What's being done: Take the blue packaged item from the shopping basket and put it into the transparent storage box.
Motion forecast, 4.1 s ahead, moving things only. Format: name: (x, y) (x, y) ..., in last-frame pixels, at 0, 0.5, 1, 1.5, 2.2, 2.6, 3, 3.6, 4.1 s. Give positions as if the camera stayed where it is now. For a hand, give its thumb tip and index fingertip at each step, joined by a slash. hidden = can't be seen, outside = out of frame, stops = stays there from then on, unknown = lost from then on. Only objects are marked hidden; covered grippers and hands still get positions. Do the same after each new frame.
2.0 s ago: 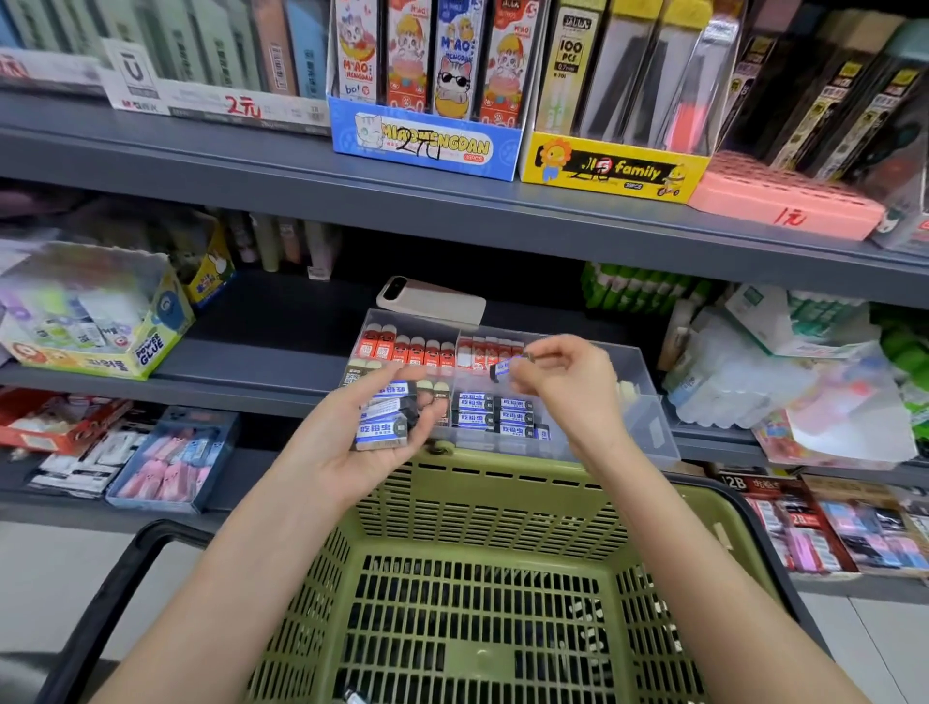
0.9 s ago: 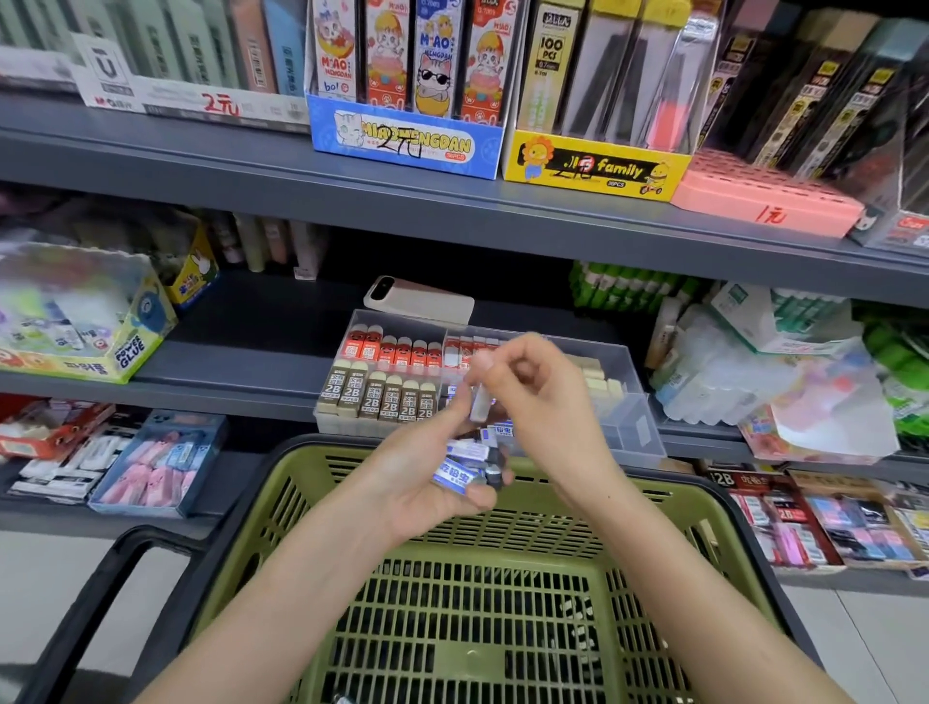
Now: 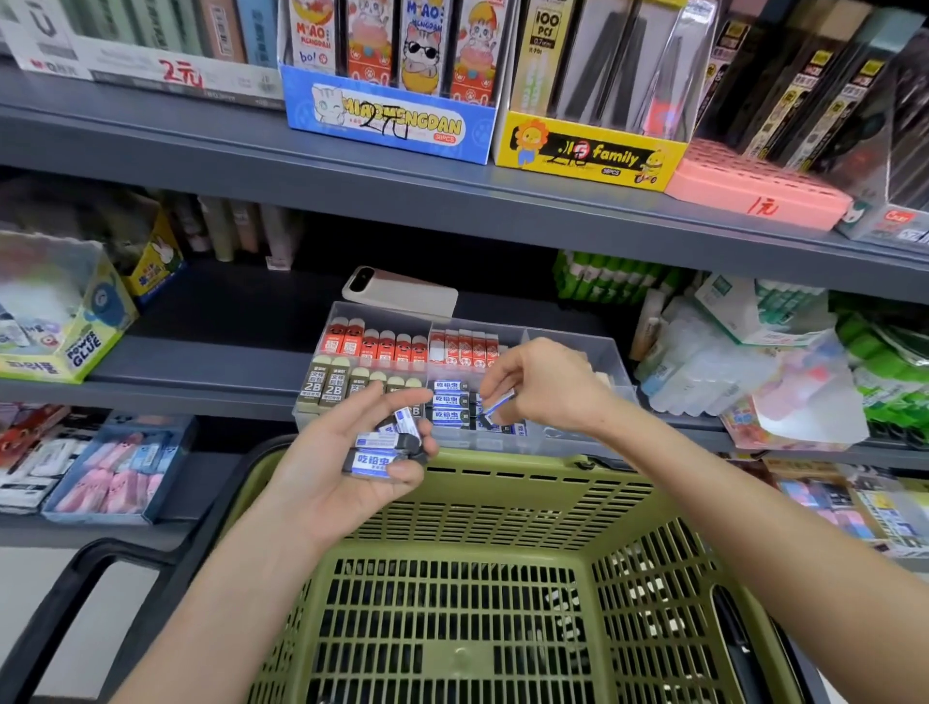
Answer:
blue-sleeved eraser: (408, 427) (404, 440) (410, 451) (436, 456) (492, 413) (491, 416) (490, 419) hidden hidden
blue-sleeved eraser: (380, 441) (376, 456) (395, 464) (390, 465) (405, 443) (404, 424) (502, 400) hidden hidden
blue-sleeved eraser: (372, 463) (371, 475) (389, 485) (387, 490) (379, 489) (380, 478) (387, 475) (415, 447) (447, 433)
left hand: (394, 388)/(439, 401) (390, 400)/(434, 416) (407, 413)/(437, 404) (410, 433)/(445, 433) (395, 410)/(435, 410) (393, 408)/(421, 394) (384, 402)/(410, 402) (393, 370)/(430, 406) (441, 345)/(451, 364)
right hand: (491, 421)/(481, 400) (497, 404)/(466, 409) (404, 438)/(400, 433) (440, 452)/(436, 433) (490, 404)/(498, 404) (408, 436)/(411, 435) (515, 388)/(513, 397) (452, 393)/(461, 421) (442, 461)/(428, 397)

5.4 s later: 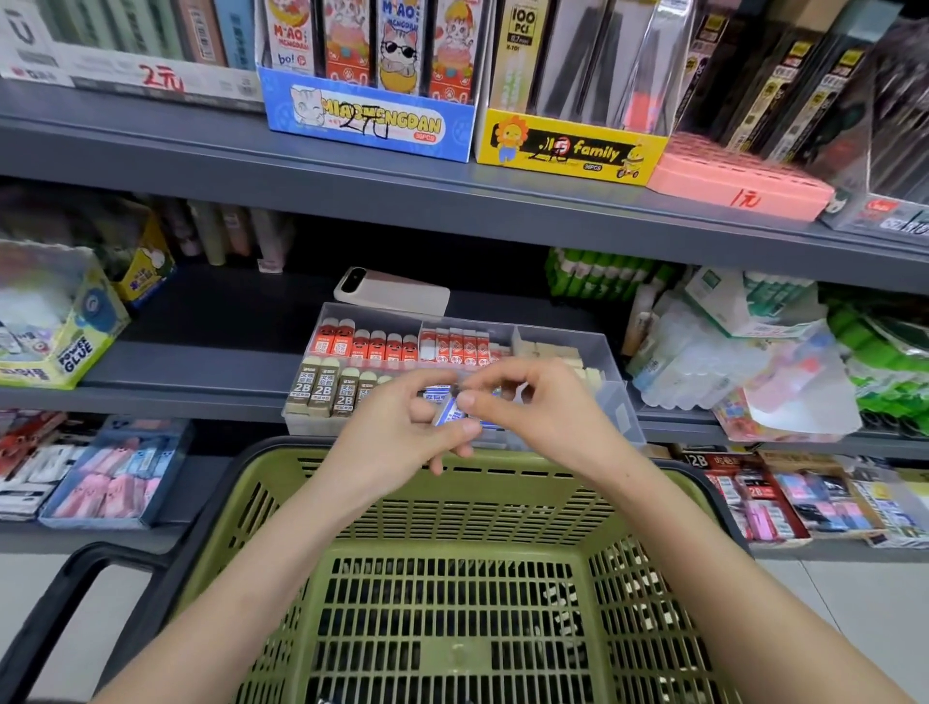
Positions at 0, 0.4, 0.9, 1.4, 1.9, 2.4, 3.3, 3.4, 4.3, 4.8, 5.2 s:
blue-sleeved eraser: (451, 411) (520, 385) (513, 424) stops
blue-sleeved eraser: outside outside outside outside outside outside (363, 637) (352, 645) (304, 659) (271, 631) (311, 627)
blue-sleeved eraser: outside outside outside outside outside (467, 699) (392, 626) (383, 631) hidden hidden hidden
blue-sleeved eraser: outside outside outside outside outside outside (416, 644) (406, 655) (338, 656) (322, 625) (342, 632)
blue-sleeved eraser: hidden hidden hidden outside outside outside outside outside outside outside (430, 554)
blue-sleeved eraser: hidden hidden hidden outside outside outside outside outside outside outside (435, 605)
blue-sleeved eraser: hidden hidden hidden outside outside outside outside outside (377, 548) (337, 531) (381, 544)
blue-sleeved eraser: hidden hidden hidden outside outside outside outside outside (367, 576) (324, 551) (365, 576)
left hand: (479, 421)/(466, 372) (516, 466)/(500, 406) (495, 462)/(493, 420) (440, 662)/(449, 619) outside/(378, 702) outside/(353, 702) (414, 609)/(431, 601) (410, 618)/(418, 616) (381, 572)/(377, 599) (337, 543)/(328, 580) (383, 563)/(399, 528)
right hand: (453, 397)/(452, 402) (515, 373)/(518, 365) (499, 401)/(498, 397) (541, 685)/(554, 669) outside outside/(469, 687) (436, 623)/(430, 621) (416, 698)/(416, 688) (389, 598)/(375, 583) outside (420, 594)/(425, 557)

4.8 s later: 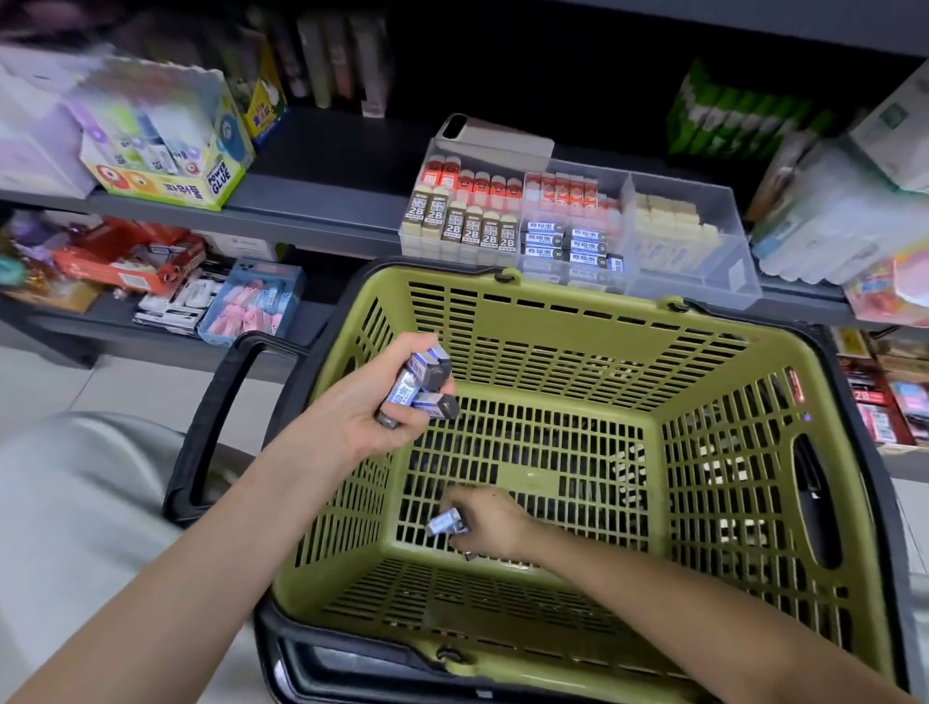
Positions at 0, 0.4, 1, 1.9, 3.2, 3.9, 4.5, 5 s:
blue-sleeved eraser: (399, 395) (428, 403) (472, 307) (451, 214) (456, 229) (493, 221) (444, 225) (454, 222)
blue-sleeved eraser: (436, 405) (450, 418) (512, 334) (490, 217) (495, 229) hidden hidden (484, 223)
blue-sleeved eraser: (446, 523) (529, 366) (541, 270) (504, 179) hidden hidden hidden hidden
blue-sleeved eraser: (466, 549) (528, 410) (623, 277) hidden hidden hidden hidden hidden
blue-sleeved eraser: (436, 360) (471, 380) (496, 294) (467, 222) (481, 219) (547, 189) (552, 232) hidden
blue-sleeved eraser: (425, 373) (456, 402) (481, 317) (453, 236) (469, 232) (520, 248) (477, 248) (483, 237)
left hand: (448, 344)/(441, 373) (485, 371)/(498, 349) (531, 271)/(540, 278) (481, 163)/(504, 200) (489, 176)/(496, 203) (540, 165)/(555, 186) (489, 169)/(500, 199) (492, 159)/(490, 196)
right hand: (457, 541)/(446, 512) (515, 401)/(521, 375) (608, 268)/(605, 259) (522, 197)/(515, 212) (546, 189)/(540, 210) (535, 174)/(532, 168) (555, 208)/(564, 225) (542, 185)/(538, 207)

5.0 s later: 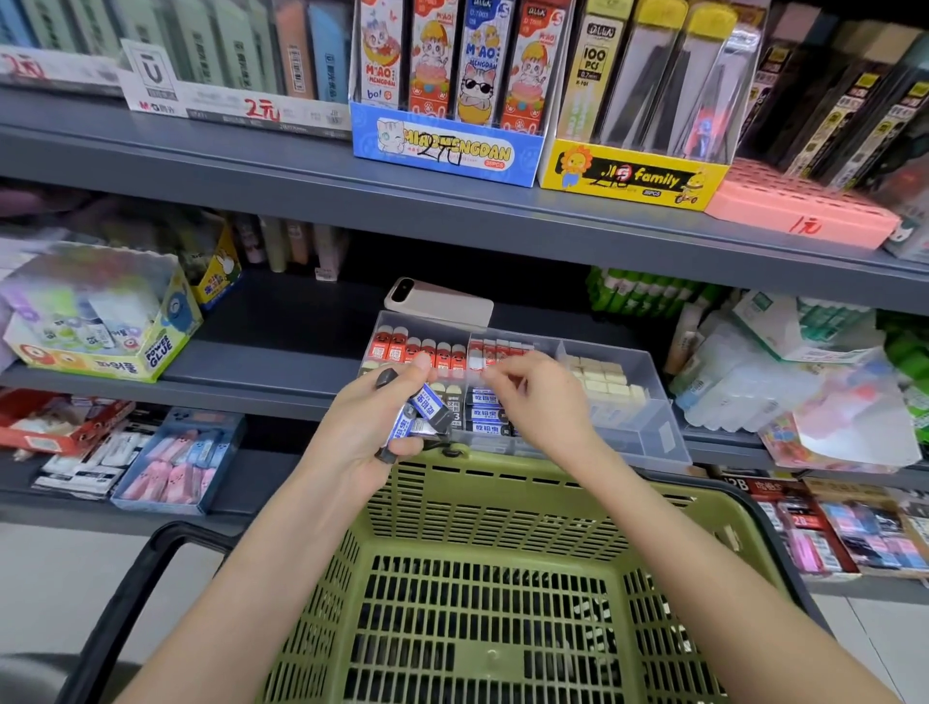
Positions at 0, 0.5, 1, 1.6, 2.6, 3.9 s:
blue-sleeved eraser: (396, 431) hidden hidden (395, 432) (398, 419) (443, 438)
blue-sleeved eraser: hidden hidden hidden (414, 392) (401, 380) (538, 369)
blue-sleeved eraser: (427, 428) (457, 433) (468, 443) (433, 435) (547, 376) hidden
blue-sleeved eraser: (430, 405) (489, 384) (486, 368) (488, 382) hidden hidden
left hand: (433, 360)/(434, 384) (480, 362)/(478, 381) (486, 375)/(489, 392) (410, 341)/(445, 392) (373, 342)/(425, 373) (480, 372)/(503, 382)
right hand: (482, 365)/(481, 379) (493, 378)/(491, 379) (500, 372)/(493, 372) (499, 358)/(506, 382) (544, 367)/(545, 371) (542, 383)/(547, 381)

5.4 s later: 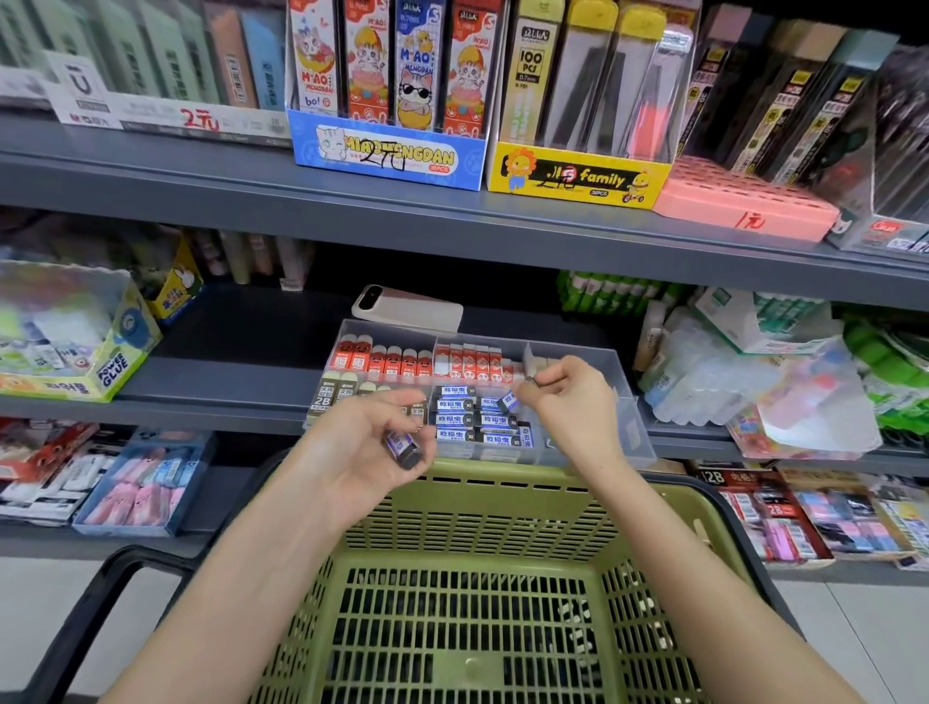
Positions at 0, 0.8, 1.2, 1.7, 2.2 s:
blue-sleeved eraser: (402, 449) (451, 397) (511, 406) (535, 377) (496, 397)
left hand: (421, 434)/(434, 399) (492, 399)/(456, 382) (528, 423)/(509, 401) (534, 469)/(499, 419) (512, 469)/(501, 421)
right hand: (516, 383)/(533, 387) (489, 386)/(483, 436) (521, 395)/(508, 397) (533, 373)/(524, 359) (491, 374)/(518, 375)

